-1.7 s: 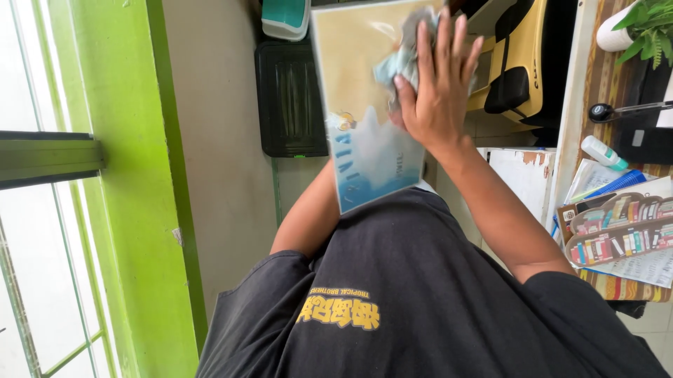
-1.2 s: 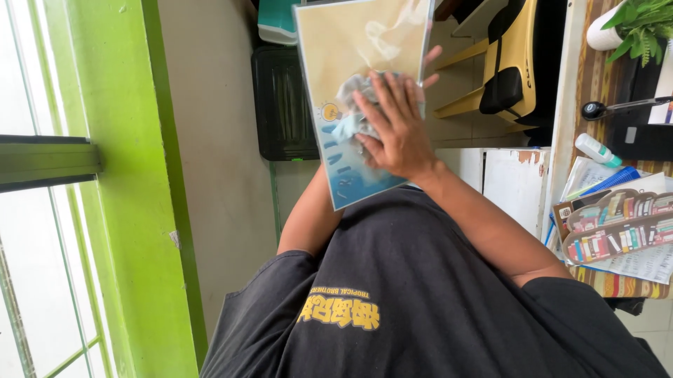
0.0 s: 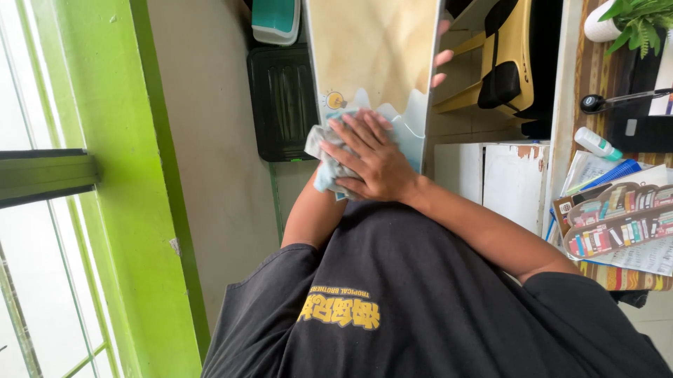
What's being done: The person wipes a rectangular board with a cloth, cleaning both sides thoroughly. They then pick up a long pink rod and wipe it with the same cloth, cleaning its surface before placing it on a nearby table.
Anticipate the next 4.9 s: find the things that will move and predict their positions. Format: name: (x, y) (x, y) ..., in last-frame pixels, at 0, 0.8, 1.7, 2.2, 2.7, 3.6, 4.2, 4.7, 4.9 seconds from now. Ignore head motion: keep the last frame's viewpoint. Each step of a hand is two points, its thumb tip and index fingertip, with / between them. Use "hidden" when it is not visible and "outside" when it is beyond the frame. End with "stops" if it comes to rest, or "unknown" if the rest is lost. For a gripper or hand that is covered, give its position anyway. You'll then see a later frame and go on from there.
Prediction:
laminated rectangular board: (373, 79) (386, 107) (415, 103) (411, 110) (392, 102) (413, 57) (400, 62) (396, 66) (433, 93)
pastel cleaning cloth: (336, 155) (394, 76) (367, 77) (391, 48) (394, 71) (465, 66) (378, 86) (382, 82) (407, 32)
left hand: (367, 21)/(428, 16) (379, 54)/(420, 15) (386, 32)/(448, 21) (389, 28)/(451, 24) (380, 22)/(438, 16) (287, 35)/(336, 1) (378, 46)/(400, 29) (366, 75)/(385, 44) (362, 82)/(379, 47)
right hand: (337, 180)/(327, 140) (381, 98)/(395, 54) (362, 97)/(381, 47) (381, 62)/(403, 15) (378, 99)/(395, 49) (443, 83)/(484, 35) (380, 114)/(388, 66) (379, 112)/(395, 57) (397, 54)/(432, 1)

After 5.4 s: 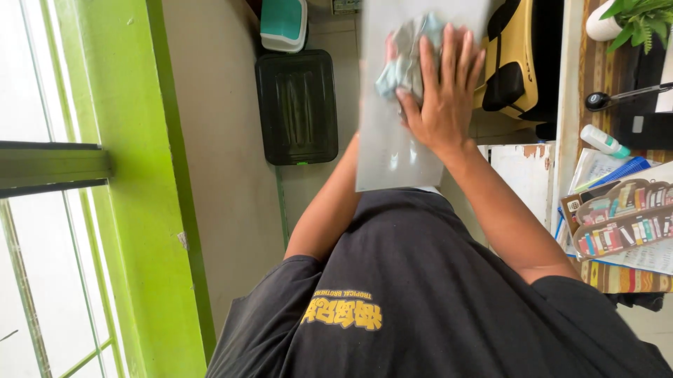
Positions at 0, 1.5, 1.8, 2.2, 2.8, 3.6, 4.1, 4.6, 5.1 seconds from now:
laminated rectangular board: (415, 89) (395, 73) (419, 86) (420, 86) (513, 115) (642, 202) (657, 197) (649, 216) (649, 216)
pastel cleaning cloth: (408, 61) (389, 95) (354, 80) (462, 50) (589, 95) outside (649, 216) (568, 182) (428, 116)
left hand: (346, 92)/(380, 64) (344, 66)/(390, 57) (345, 89)/(379, 60) (366, 76)/(416, 72) (474, 105)/(474, 118) (599, 196)/(585, 188) (597, 192)/(579, 175) (528, 191)/(512, 180) (390, 120)/(390, 117)
right hand: (393, 98)/(413, 49) (382, 127)/(392, 77) (365, 106)/(385, 53) (441, 84)/(482, 45) (574, 107)/(581, 97) (659, 226)/(670, 229) (632, 226)/(672, 221) (563, 193)/(577, 173) (423, 134)/(428, 96)

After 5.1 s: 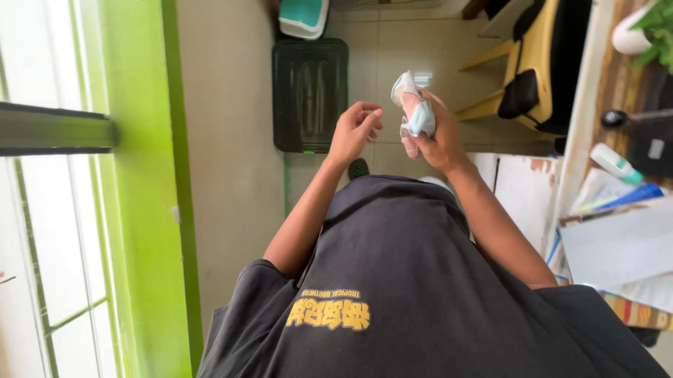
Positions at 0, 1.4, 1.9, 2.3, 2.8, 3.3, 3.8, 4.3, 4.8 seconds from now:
pastel cleaning cloth: (414, 110) outside outside outside outside outside (497, 59) (562, 68) (497, 76)
long shiny pink rod: hidden hidden hidden outside outside outside (486, 66) (495, 138) (431, 133)
right hand: (408, 128)/(416, 90) outside outside outside outside outside (468, 72)/(494, 19) (588, 21)/(560, 46) (644, 24)/(606, 9)

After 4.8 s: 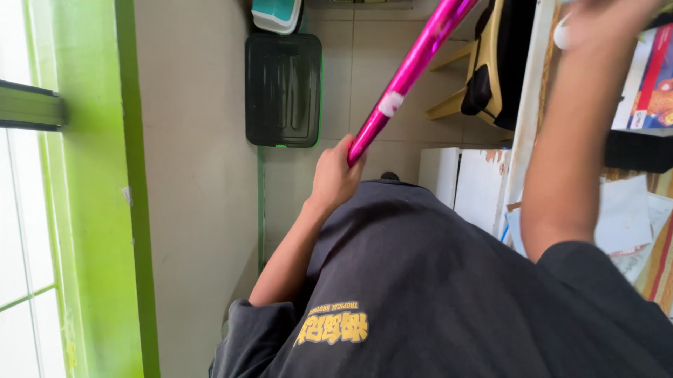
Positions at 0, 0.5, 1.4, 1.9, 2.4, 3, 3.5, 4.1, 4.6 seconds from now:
pastel cleaning cloth: (448, 34) (385, 38) outside outside outside (343, 42) (350, 110) (420, 73) (379, 54)
long shiny pink rod: (394, 97) (388, 23) (354, 29) (393, 45) (362, 78) (307, 5) (233, 22) (208, 12) (382, 28)
left hand: (366, 150)/(358, 152) (367, 109)/(361, 84) (339, 102)/(324, 109) (361, 111)/(349, 112) (333, 136)/(321, 138) (309, 15)/outside outside outside (351, 27)/outside
right hand: outside (363, 47)/(363, 39) outside outside outside (319, 59)/(326, 38) (336, 128)/(337, 116) (419, 84)/(406, 70) (358, 65)/(365, 47)

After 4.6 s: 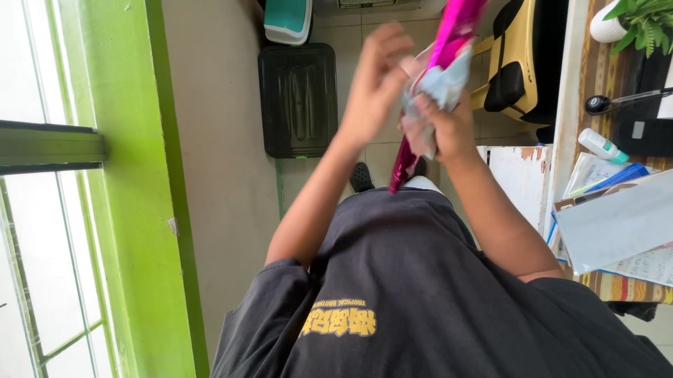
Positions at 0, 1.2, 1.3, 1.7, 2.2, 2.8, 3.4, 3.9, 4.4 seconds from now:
pastel cleaning cloth: (433, 92) (415, 87) (442, 73) (578, 36) (419, 92) (495, 48) (402, 135) (411, 128) (432, 133)
long shiny pink rod: (436, 68) (414, 85) (420, 91) (420, 108) (421, 87) (444, 85) (328, 78) (279, 70) (259, 73)
left hand: (409, 72)/(396, 28) (399, 129)/(389, 107) (399, 130)/(386, 117) (372, 141)/(361, 139) (413, 134)/(404, 118) (423, 121)/(407, 120) (345, 57)/(348, 79) (318, 53)/(325, 81) (251, 38)/(265, 68)
right hand: (414, 105)/(417, 85) (396, 96)/(409, 67) (425, 75)/(434, 54) outside/(596, 43) (401, 111)/(420, 61) (469, 52)/(494, 20) (388, 145)/(389, 133) (402, 145)/(401, 131) (420, 151)/(420, 133)

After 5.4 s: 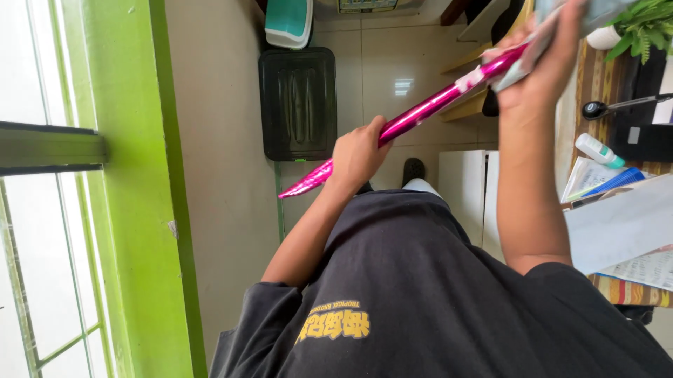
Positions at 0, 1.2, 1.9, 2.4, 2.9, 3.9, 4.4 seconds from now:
pastel cleaning cloth: (547, 37) (542, 39) (456, 157) (620, 220) outside (638, 155) (483, 157)
long shiny pink rod: (457, 89) (444, 100) (314, 86) (627, 192) outside (666, 136) (666, 136)
left hand: (396, 139)/(383, 133) (391, 137)/(385, 130) (365, 65)/(365, 67) (564, 170)/(569, 170) (550, 170)/(554, 170) (559, 165)/(545, 168) (460, 159)/(466, 163)
right hand: (579, 14)/(536, 45) (570, 3)/(551, 16) (457, 159)/(456, 159) (658, 208)/(641, 191) outside (624, 159)/(658, 148) (506, 154)/(505, 128)

